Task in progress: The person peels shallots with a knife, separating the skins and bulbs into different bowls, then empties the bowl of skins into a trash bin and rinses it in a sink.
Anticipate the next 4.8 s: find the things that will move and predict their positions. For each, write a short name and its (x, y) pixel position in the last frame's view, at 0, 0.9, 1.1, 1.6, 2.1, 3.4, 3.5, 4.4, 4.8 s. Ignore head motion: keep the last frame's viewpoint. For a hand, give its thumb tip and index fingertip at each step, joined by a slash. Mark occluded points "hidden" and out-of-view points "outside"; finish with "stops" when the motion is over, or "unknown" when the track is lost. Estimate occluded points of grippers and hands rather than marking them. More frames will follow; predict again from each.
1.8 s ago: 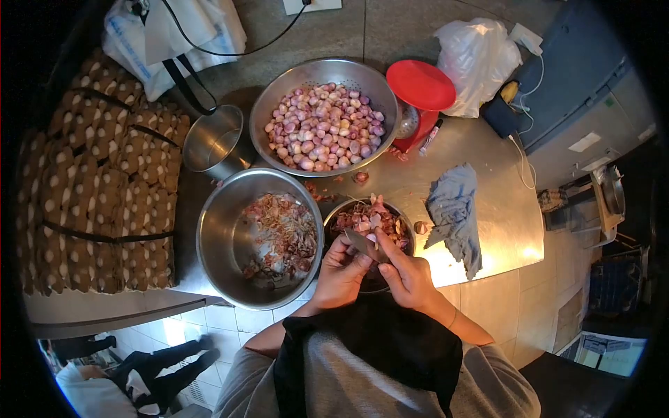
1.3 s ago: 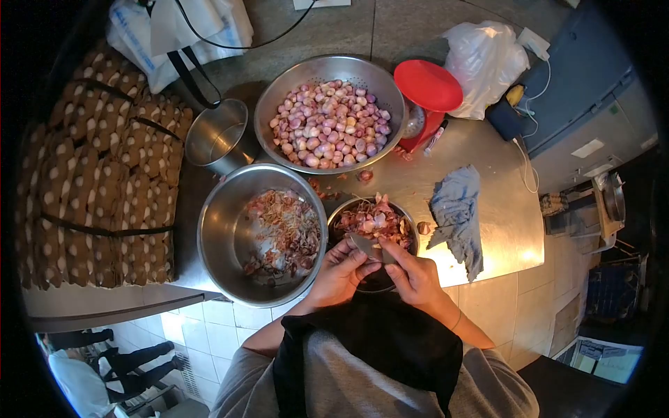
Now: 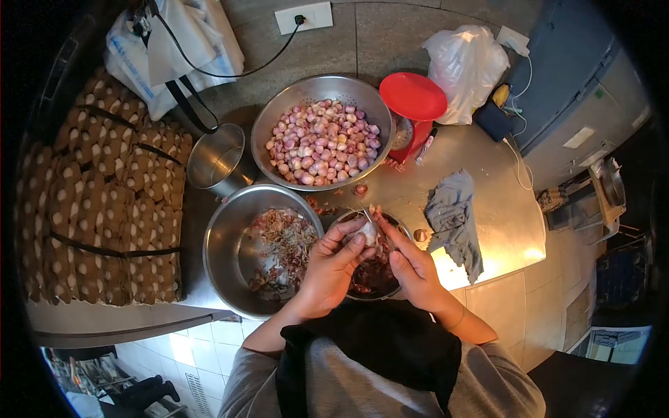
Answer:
small paring knife: (380, 236) (388, 235) (406, 238) (476, 226) (441, 247) (383, 260) (378, 260) (387, 256) (388, 260)
pale pink shallot: (368, 234) (360, 228) (322, 141) hidden hidden hidden hidden hidden hidden
small purple shallot: (420, 235) (420, 235) (420, 234) (418, 231) (417, 227) (368, 255) (365, 256) (372, 256) (373, 259)
left hand: (357, 238)/(360, 222) (352, 233)/(352, 220) (316, 156)/(312, 140) (448, 228)/(451, 221) (419, 241)/(424, 226) (368, 261)/(366, 245) (367, 261)/(366, 248) (371, 260)/(368, 245) (371, 261)/(358, 237)
right hand: (391, 255)/(386, 223) (395, 250)/(388, 227) (412, 247)/(409, 222) (476, 245)/(473, 226) (444, 266)/(440, 236) (395, 276)/(387, 248) (391, 277)/(383, 247) (398, 273)/(387, 249) (397, 273)/(384, 252)

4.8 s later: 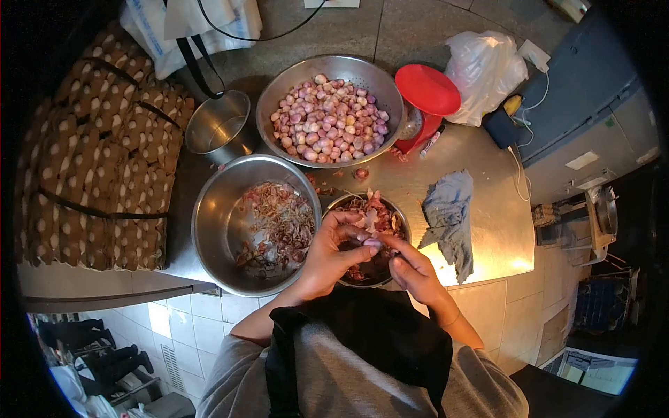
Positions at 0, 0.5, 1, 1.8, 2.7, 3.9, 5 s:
small paring knife: (387, 248) (389, 238) (391, 239) (377, 241) (374, 235) stops
small purple shallot: (372, 245) (369, 236) (368, 236) (361, 230) stops
right hand: (395, 262)/(384, 239) (403, 253)/(382, 236) (401, 260)/(391, 231) (386, 259)/(378, 233) (383, 255)/(378, 232) stops

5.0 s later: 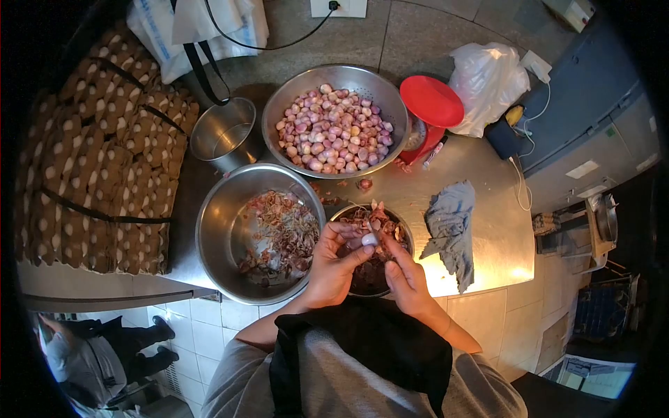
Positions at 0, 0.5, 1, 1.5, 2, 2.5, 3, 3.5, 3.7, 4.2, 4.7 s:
small paring knife: (380, 247) (398, 247) (390, 241) (387, 241) (384, 243) hidden hidden hidden hidden (395, 265) (392, 261)
small purple shallot: (369, 239) (366, 233) (279, 149) hidden hidden hidden hidden hidden hidden hidden hidden
reddish shallot with papery skin: hidden hidden hidden hidden hidden hidden hidden (265, 249) (302, 237) (382, 239) (372, 261)
left hand: (367, 249)/(353, 230) (362, 238)/(352, 223) (280, 157)/(278, 148) (285, 232)/(285, 219) (262, 236)/(262, 226) (298, 256)/(301, 247) (244, 264)/(242, 258) (271, 256)/(257, 251) (309, 240)/(299, 245) (380, 238)/(382, 227) (375, 264)/(365, 251)
right hand: (388, 266)/(387, 238) (400, 256)/(397, 230) (391, 257)/(388, 232) (388, 257)/(384, 233) (385, 256)/(383, 231) (375, 252)/(372, 228) (323, 258)/(314, 230) (349, 265)/(341, 235) (378, 271)/(369, 244) (402, 285)/(402, 256) (392, 266)/(392, 241)

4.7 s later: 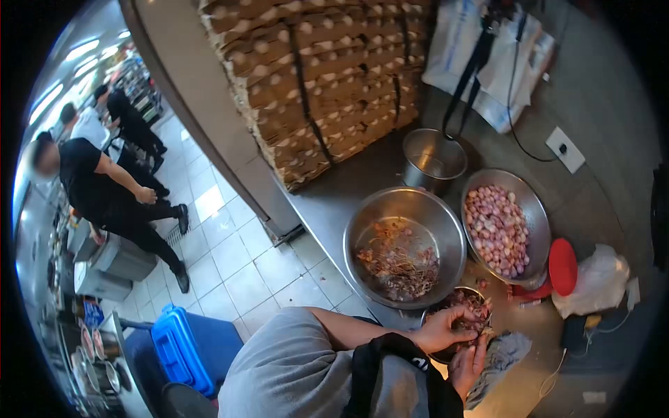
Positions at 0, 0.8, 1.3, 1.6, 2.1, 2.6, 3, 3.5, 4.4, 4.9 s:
small paring knife: (477, 343) (483, 336) (485, 331) (478, 333) (468, 336) (478, 329) (492, 322) (502, 325) (479, 328) (490, 336)
reddish shallot with papery skin: (474, 332) (474, 328) (477, 322) (475, 317) (474, 314) (476, 326) (480, 327) (475, 331) (472, 321) (483, 319)
left hand: (474, 335)/(475, 323) (469, 332)/(475, 322) (476, 314)/(482, 311) (474, 309)/(480, 307) (470, 314)/(476, 305) (469, 333)/(475, 321) (475, 327)/(482, 314) (472, 336)/(481, 318) (471, 329)/(474, 316) (478, 318)/(485, 309)
right hand: (472, 347)/(481, 333) (482, 343)/(482, 340) (483, 343)/(493, 326) (475, 349)/(476, 331) (463, 353)/(477, 336) (474, 343)/(474, 336) (488, 339)/(485, 335) (497, 338)/(495, 332) (474, 345)/(487, 327) (487, 341)/(495, 326)

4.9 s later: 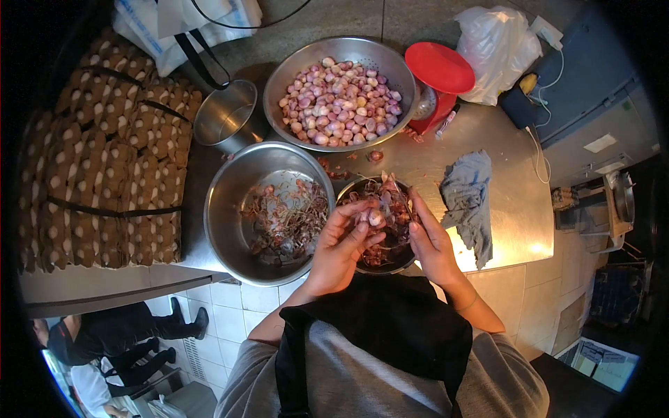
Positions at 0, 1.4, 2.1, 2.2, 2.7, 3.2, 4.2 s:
small paring knife: (412, 214) (375, 226) (394, 224) (382, 227) (409, 214) (376, 226) (379, 225)
reddish shallot with papery skin: (374, 217) (364, 226) (373, 220) (372, 222) (376, 222) (362, 221) (366, 222)
left hand: (366, 223)/(366, 205) (367, 230)/(362, 217) (370, 227)/(364, 216) (371, 230)/(363, 219) (367, 224)/(372, 213) (365, 225)/(362, 212) (360, 221)/(366, 208)
right hand: (411, 225)/(408, 199) (392, 249)/(389, 215) (400, 240)/(397, 213) (394, 248)/(391, 216) (411, 225)/(407, 199) (391, 248)/(386, 215) (393, 244)/(393, 209)

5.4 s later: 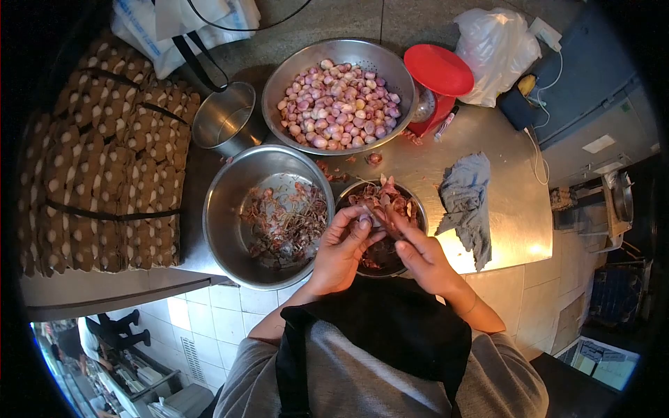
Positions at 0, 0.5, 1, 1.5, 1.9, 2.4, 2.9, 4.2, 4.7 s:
small paring knife: (386, 227) (394, 218) (390, 223) (392, 226) (376, 225) (397, 220) (380, 227) (389, 223) (383, 235)
left hand: (363, 224)/(365, 206) (370, 230)/(363, 206) (368, 231)/(364, 211) (364, 226)/(360, 215) (368, 230)/(358, 218) (363, 223)/(367, 204) (368, 226)/(367, 212) (373, 242)/(368, 220) (368, 232)/(364, 214)

